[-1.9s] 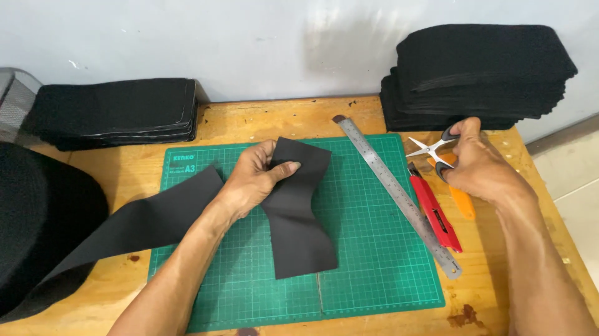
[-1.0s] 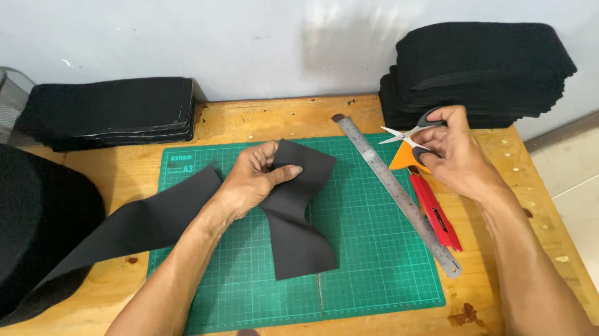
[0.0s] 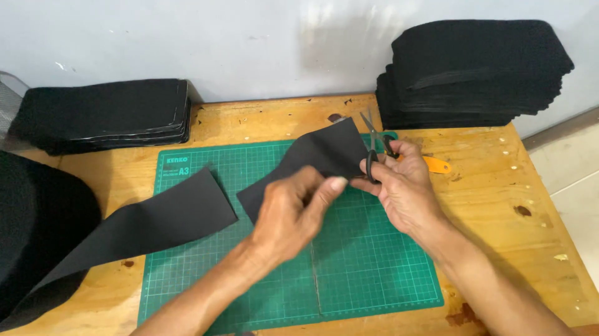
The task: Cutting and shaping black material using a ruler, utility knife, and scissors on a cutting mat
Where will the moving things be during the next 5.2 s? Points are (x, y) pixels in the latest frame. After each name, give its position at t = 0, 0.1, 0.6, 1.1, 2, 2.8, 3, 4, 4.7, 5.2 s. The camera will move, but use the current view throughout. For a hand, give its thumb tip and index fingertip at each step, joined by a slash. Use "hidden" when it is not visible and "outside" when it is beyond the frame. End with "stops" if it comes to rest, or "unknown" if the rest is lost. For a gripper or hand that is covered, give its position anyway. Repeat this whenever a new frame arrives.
black rectangular fabric piece: (304, 163) (301, 176) (286, 169) (258, 140) (245, 141) (252, 148) (253, 149) (261, 156) (292, 177) (307, 194)
black-handled scissors: (374, 142) (372, 140) (338, 149) (360, 151) (330, 182) (330, 180) (330, 178) (331, 172) (375, 135) (334, 161)
left hand: (340, 184)/(331, 199) (360, 208)/(359, 221) (327, 164)/(327, 168) (299, 136)/(298, 154) (304, 144)/(298, 133) (313, 156)/(304, 144) (313, 154)/(306, 143) (317, 161)/(311, 151) (377, 216)/(357, 228) (319, 187)/(308, 120)
right hand: (362, 159)/(387, 142) (359, 160)/(383, 141) (330, 176)/(350, 149) (346, 167)/(352, 157) (327, 206)/(326, 206) (325, 201)/(329, 209) (326, 197)/(329, 209) (329, 192)/(331, 204) (363, 161)/(377, 143) (331, 194)/(338, 161)

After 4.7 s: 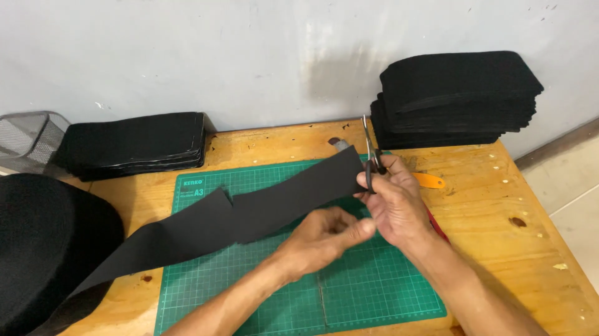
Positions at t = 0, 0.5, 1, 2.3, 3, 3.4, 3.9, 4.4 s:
black rectangular fabric piece: (298, 194) (310, 207) (285, 212) (277, 211) (280, 216) stops
black-handled scissors: (371, 154) (334, 178) (346, 185) (333, 201) (333, 196) stops
left hand: (374, 224)/(358, 238) (320, 200)/(310, 142) (311, 178)/(305, 181) (303, 176)/(294, 182) (309, 180)/(300, 185) stops
right hand: (361, 177)/(373, 162) (332, 207)/(338, 178) (338, 200)/(341, 188) (331, 217)/(336, 225) (332, 212)/(339, 223) stops

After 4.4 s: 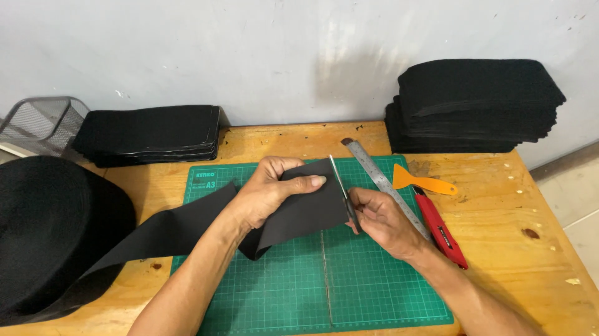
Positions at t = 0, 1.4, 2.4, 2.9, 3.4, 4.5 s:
black rectangular fabric piece: (293, 213) (289, 206) (321, 203) (320, 209) (328, 191) (260, 118)
black-handled scissors: (346, 196) (346, 201) (385, 155) (391, 153) (378, 166) (351, 193)
left hand: (323, 183)/(312, 188) (319, 170)/(311, 174) (341, 212)/(329, 205) (335, 199)/(328, 190) (316, 172)/(298, 148) (296, 150)/(273, 124)
right hand: (344, 211)/(347, 221) (342, 218)/(350, 229) (371, 174)/(386, 164) (380, 173)/(393, 161) (371, 180)/(387, 163) (351, 212)/(352, 218)

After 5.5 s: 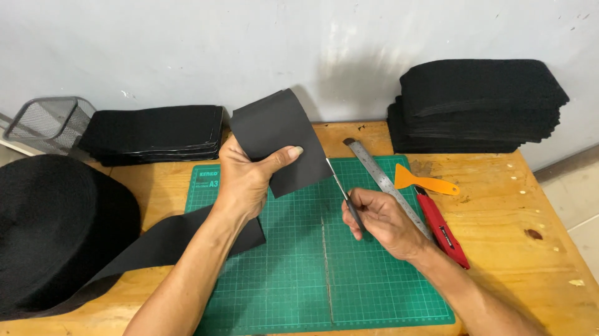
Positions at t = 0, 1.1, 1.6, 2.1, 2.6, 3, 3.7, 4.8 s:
black rectangular fabric piece: (277, 136) (287, 144) (293, 149) (299, 153) (303, 156) (305, 159) (309, 161) (312, 163)
black-handled scissors: (346, 196) (348, 198) (349, 196) (351, 195) (352, 193) (352, 192) (354, 190) (368, 178)
left hand: (302, 149)/(280, 126) (309, 156)/(291, 131) (315, 161)/(299, 137) (319, 166)/(304, 141) (322, 171)/(309, 145) (324, 174)/(311, 148) (327, 178)/(314, 151) (335, 179)/(320, 156)
right hand: (345, 216)/(351, 223) (346, 215)/(352, 223) (344, 212)/(350, 223) (345, 213)/(351, 221) (348, 210)/(354, 220) (349, 207)/(354, 219) (348, 206)/(353, 216) (353, 201)/(366, 188)

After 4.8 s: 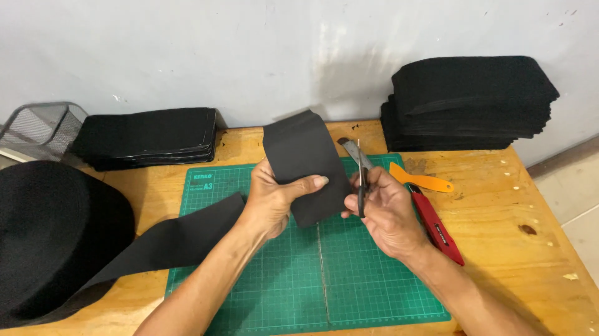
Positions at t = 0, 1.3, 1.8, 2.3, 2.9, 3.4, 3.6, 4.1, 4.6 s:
black rectangular fabric piece: (304, 163) (295, 175) (295, 170) (302, 174) (305, 177) (292, 171) (293, 175) (293, 173) (296, 177)
black-handled scissors: (361, 177) (344, 198) (343, 195) (344, 194) (352, 181) (353, 185) (361, 176) (344, 200) (343, 200)
left hand: (328, 179)/(312, 156) (310, 163)/(298, 150) (315, 171)/(302, 154) (321, 175)/(307, 160) (323, 178)/(309, 163) (303, 159)/(290, 145) (308, 162)/(294, 146) (306, 160)/(293, 147) (311, 164)/(299, 151)
right hand: (347, 200)/(359, 188) (345, 213)/(347, 220) (341, 215)/(342, 220) (341, 211)/(342, 221) (349, 194)/(348, 207) (341, 209)/(347, 204) (351, 188)/(351, 197) (339, 215)/(345, 219) (336, 213)/(344, 223)

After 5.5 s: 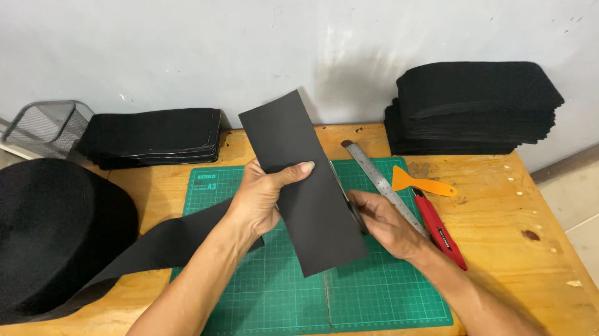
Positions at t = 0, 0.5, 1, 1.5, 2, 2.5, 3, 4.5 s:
black rectangular fabric piece: (303, 183) (303, 183) (304, 184) (309, 189) (310, 187) (309, 199) (309, 200) (318, 209)
black-handled scissors: (348, 199) (347, 197) (348, 199) (348, 199) (359, 186) (358, 184) (346, 199) (348, 196)
left hand: (317, 166)/(307, 154) (320, 168)/(306, 155) (321, 169)/(308, 157) (326, 173)/(314, 163) (325, 172)/(314, 162) (317, 162)/(305, 155) (318, 165)/(307, 156) (329, 174)/(317, 164)
right hand: (346, 212)/(342, 222) (343, 209)/(347, 222) (343, 211)/(347, 225) (343, 212)/(345, 226) (348, 199)/(352, 215) (346, 200)/(349, 208) (340, 214)/(345, 224) (348, 207)/(347, 222)

